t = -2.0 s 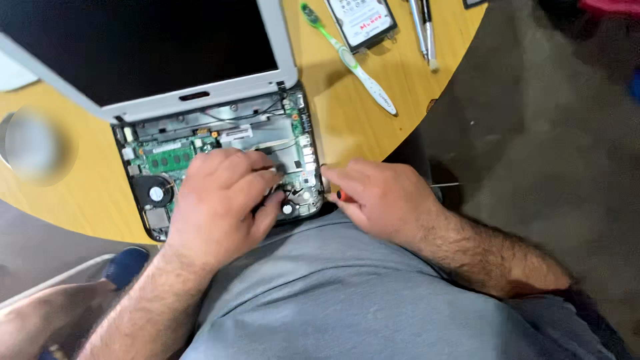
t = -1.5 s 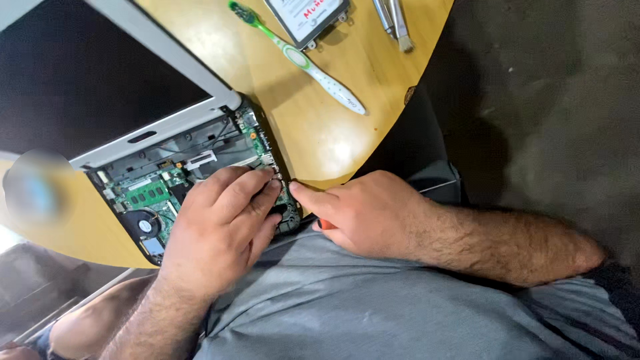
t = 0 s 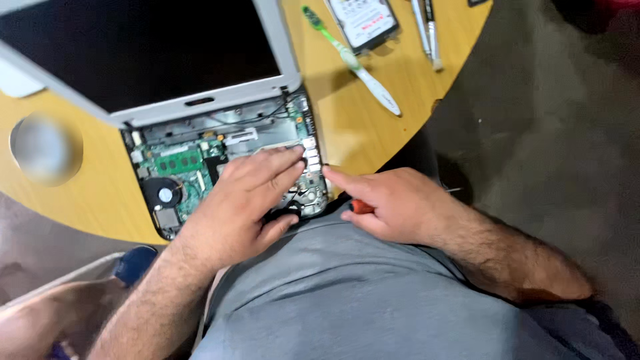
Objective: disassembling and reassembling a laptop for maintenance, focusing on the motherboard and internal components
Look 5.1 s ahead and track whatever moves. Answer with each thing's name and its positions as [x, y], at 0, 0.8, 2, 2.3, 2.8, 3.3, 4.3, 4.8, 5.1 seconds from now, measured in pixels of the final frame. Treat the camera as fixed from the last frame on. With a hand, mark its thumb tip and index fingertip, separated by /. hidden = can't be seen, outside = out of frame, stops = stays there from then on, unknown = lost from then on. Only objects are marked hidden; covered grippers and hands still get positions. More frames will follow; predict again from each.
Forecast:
red-handled screwdriver: [362, 207] [319, 199] [386, 150] [383, 150] [398, 160] [371, 235] [259, 217] [249, 219] [253, 219]
left hand: [298, 217]/[305, 167] [273, 202]/[262, 190] [270, 199]/[265, 199] [265, 199]/[267, 195] [270, 192]/[264, 189] [271, 188]/[266, 191] stops
right hand: [347, 217]/[324, 170] [299, 202]/[291, 183] [329, 187]/[296, 181] [314, 190]/[293, 185] [329, 201]/[294, 181] [402, 262]/[351, 237] [303, 206]/[224, 228] [288, 213]/[218, 226] [293, 214]/[221, 230]

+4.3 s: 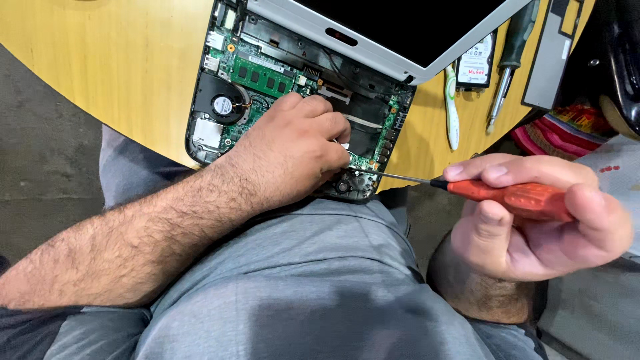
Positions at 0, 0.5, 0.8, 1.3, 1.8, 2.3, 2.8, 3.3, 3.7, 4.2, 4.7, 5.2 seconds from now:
red-handled screwdriver: [480, 191] [475, 189] [474, 190] [478, 192] [501, 202] [606, 268] [367, 178] [371, 183] [365, 195] [369, 180] [362, 198] [360, 204]
left hand: [340, 162]/[331, 164] [336, 162]/[331, 164] [336, 162]/[332, 166] [338, 159]/[332, 164] [347, 184]/[339, 164] [340, 168]/[332, 164] [337, 172]/[341, 168] [343, 173]/[346, 169] [338, 172]/[342, 166] [346, 169]/[341, 165] [340, 170]/[335, 167] [343, 171]/[335, 167]
right hand: [499, 198]/[593, 194] [487, 198]/[574, 190] [486, 200]/[574, 194] [487, 201]/[577, 197] [535, 229]/[639, 223] [564, 237]/[569, 248] [362, 175]/[358, 150] [363, 179]/[352, 148] [366, 185]/[355, 179] [363, 173]/[358, 153] [364, 189]/[350, 170] [359, 195]/[347, 175]

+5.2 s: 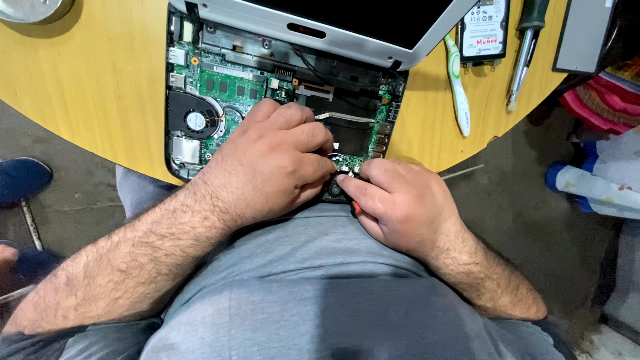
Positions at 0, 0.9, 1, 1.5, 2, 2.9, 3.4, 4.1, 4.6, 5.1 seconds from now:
red-handled screwdriver: [357, 208] [388, 209] [395, 208] [350, 206] [345, 208] [382, 236] [393, 256] [391, 236] outside [637, 330]
left hand: [332, 176]/[325, 172] [336, 170]/[334, 166] [336, 173]/[335, 170] [333, 175]/[322, 176] [320, 178]/[327, 178] [334, 205]/[341, 208] [353, 214]/[351, 215] [359, 216]/[353, 219] [353, 193]/[355, 195] [348, 194]/[351, 197]
right hand: [356, 198]/[340, 178] [367, 193]/[359, 188] [369, 189]/[365, 183] [333, 177]/[328, 175] [332, 189]/[321, 176] [353, 216]/[346, 210] [377, 270]/[363, 222] [363, 238]/[372, 224] outside outside

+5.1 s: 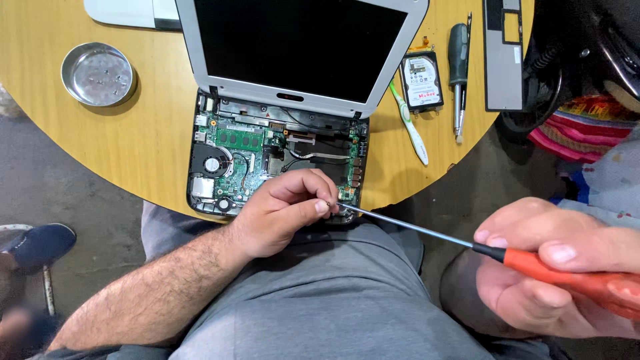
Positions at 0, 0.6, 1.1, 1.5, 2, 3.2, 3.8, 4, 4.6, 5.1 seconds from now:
red-handled screwdriver: [520, 261] [509, 262] [501, 257] [500, 242] [444, 222] [421, 218] [410, 218] [407, 218] [388, 235] [356, 234]
tiny screw: [331, 204] [332, 204] [335, 206] [347, 201] [335, 197] [325, 192] [319, 192] [319, 193] hidden hidden
left hand: [326, 205]/[328, 207] [327, 204]/[327, 204] [330, 206]/[330, 206] [321, 198]/[320, 190] [315, 208]/[319, 202] [313, 204]/[315, 199] [319, 206]/[316, 201] [318, 207]/[316, 201] [318, 205]/[314, 203] [316, 208]/[309, 205]
right hand: [559, 296]/[609, 275] [543, 294]/[578, 262] [502, 271]/[599, 271] [520, 260]/[577, 261] [432, 234]/[538, 234] [411, 228]/[487, 227] [402, 229]/[473, 228] [400, 229]/[468, 228] [373, 246]/[432, 263] [353, 258]/[359, 254]

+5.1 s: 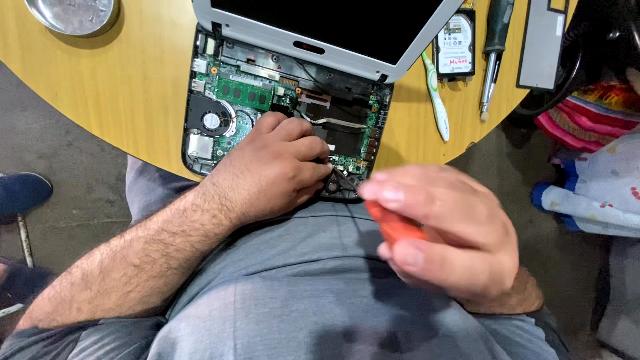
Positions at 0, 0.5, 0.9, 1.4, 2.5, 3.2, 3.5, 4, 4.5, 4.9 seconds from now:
red-handled screwdriver: [388, 219] [352, 232] [371, 226] [372, 212] [378, 213] [386, 218] [382, 191] [386, 181] [382, 194] [386, 195]
right hand: [378, 244]/[395, 244] [343, 245]/[332, 255] [353, 262]/[367, 232] [385, 247]/[386, 234] [377, 227]/[379, 229] [372, 236]/[387, 232] [397, 220]/[396, 205] [382, 212]/[403, 186] [380, 209]/[386, 212] [400, 209]/[399, 216]

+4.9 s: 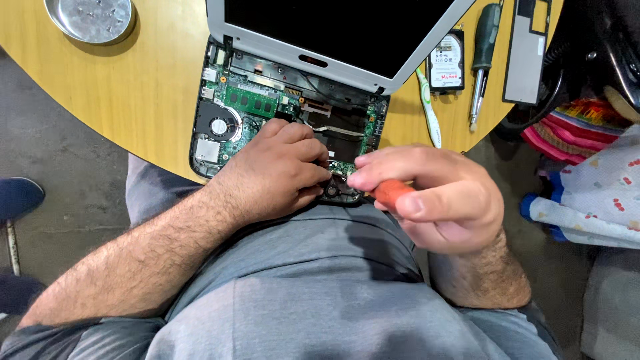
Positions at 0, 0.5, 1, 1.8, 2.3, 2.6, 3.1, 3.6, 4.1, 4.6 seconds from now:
red-handled screwdriver: [388, 193] [377, 208] [381, 196] [542, 204] [426, 162] [415, 146] [403, 135] stops
left hand: [324, 190]/[324, 180] [322, 189]/[323, 179] [324, 187]/[324, 180] [333, 179]/[324, 163] [340, 175]/[339, 157] [352, 180]/[365, 153] [347, 184]/[367, 155] [350, 182]/[365, 155] [351, 186]/[364, 150] [350, 184]/[370, 148]
right hand: [401, 207]/[402, 209] [383, 224]/[381, 230] [392, 216]/[385, 213] [541, 217]/[567, 221] [410, 202]/[405, 209] [389, 187]/[391, 172] [366, 196]/[376, 151] [364, 201]/[374, 151] [363, 194]/[374, 146] [369, 199]/[377, 148]

